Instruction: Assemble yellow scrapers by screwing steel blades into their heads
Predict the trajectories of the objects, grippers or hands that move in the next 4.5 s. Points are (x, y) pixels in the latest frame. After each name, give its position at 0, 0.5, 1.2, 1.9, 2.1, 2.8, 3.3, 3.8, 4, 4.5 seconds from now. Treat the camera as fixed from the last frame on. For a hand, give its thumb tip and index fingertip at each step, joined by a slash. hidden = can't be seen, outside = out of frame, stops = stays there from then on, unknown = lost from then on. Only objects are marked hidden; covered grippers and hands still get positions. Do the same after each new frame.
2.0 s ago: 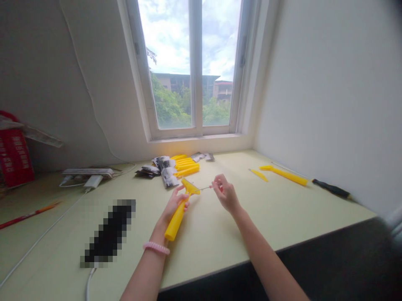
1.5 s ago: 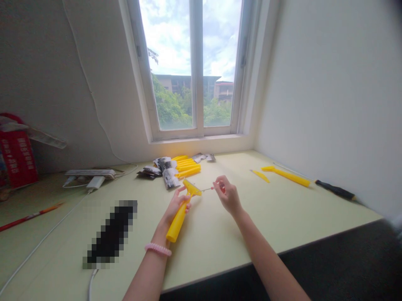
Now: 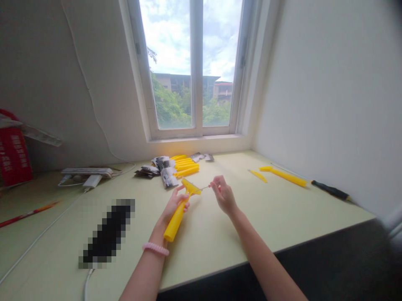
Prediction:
small thin screwdriver: (209, 186) (210, 186) (209, 186) (209, 185) (209, 186) (209, 186) (209, 186) (210, 186) (219, 174) (206, 180)
left hand: (190, 196)/(186, 186) (189, 196)/(186, 185) (189, 196)/(187, 185) (189, 196)/(186, 185) (189, 196)/(186, 185) (189, 196)/(186, 185) (189, 197)/(186, 185) (189, 196)/(185, 185) (187, 193)/(182, 183) (184, 191)/(178, 182)
right hand: (213, 184)/(213, 184) (213, 183)/(215, 185) (213, 184)/(213, 185) (213, 183)/(213, 185) (213, 182)/(213, 186) (212, 184)/(214, 185) (213, 185)/(213, 185) (211, 183)/(214, 187) (223, 175)/(226, 178) (204, 188)/(204, 186)

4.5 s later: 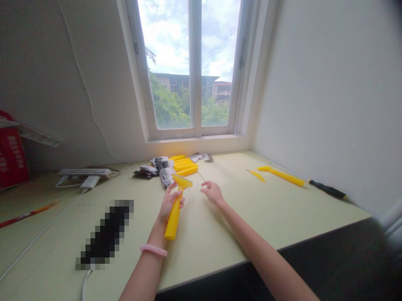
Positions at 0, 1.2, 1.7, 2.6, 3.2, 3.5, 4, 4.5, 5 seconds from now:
yellow scraper: (176, 210) (182, 216) (183, 217) (179, 212) (181, 213) stops
left hand: (183, 191)/(177, 182) (195, 199)/(194, 188) (195, 200)/(194, 189) (187, 195)/(184, 185) (190, 197)/(186, 187) stops
right hand: (203, 188)/(203, 186) (195, 186)/(194, 186) (197, 188)/(197, 187) (212, 177)/(211, 179) (212, 178)/(208, 180) (211, 178)/(207, 181) (208, 180)/(209, 184) (212, 179)/(211, 180) (212, 179)/(212, 181)

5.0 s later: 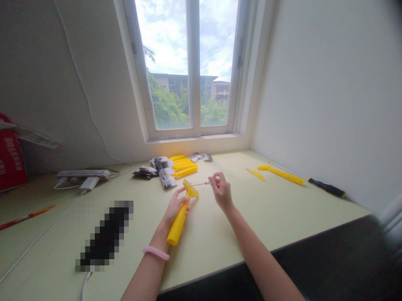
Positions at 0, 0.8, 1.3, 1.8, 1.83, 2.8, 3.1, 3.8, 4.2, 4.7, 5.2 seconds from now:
small thin screwdriver: (205, 183) (207, 183) (207, 184) (207, 185) (207, 185) (207, 184) (207, 184) (206, 185) (207, 184) (206, 185) (232, 173)
right hand: (212, 179)/(212, 180) (213, 179)/(213, 180) (212, 179)/(214, 182) (211, 180)/(212, 182) (211, 180)/(212, 182) (210, 180)/(211, 182) (210, 180)/(211, 183) (210, 181)/(211, 183) (211, 181)/(213, 184) (209, 183)/(212, 186) (229, 178)/(229, 176)

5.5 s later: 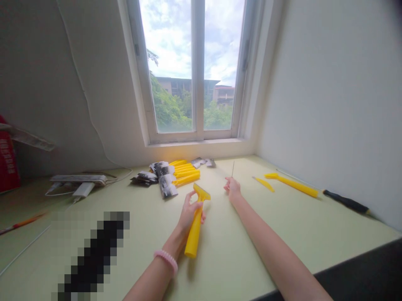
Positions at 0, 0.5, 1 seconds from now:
yellow scraper: (197, 222) (199, 218) (201, 214)
small thin screwdriver: (232, 175) (220, 163) (219, 163)
right hand: (227, 179)/(227, 179) (215, 165)/(216, 164) (214, 163)/(214, 163)

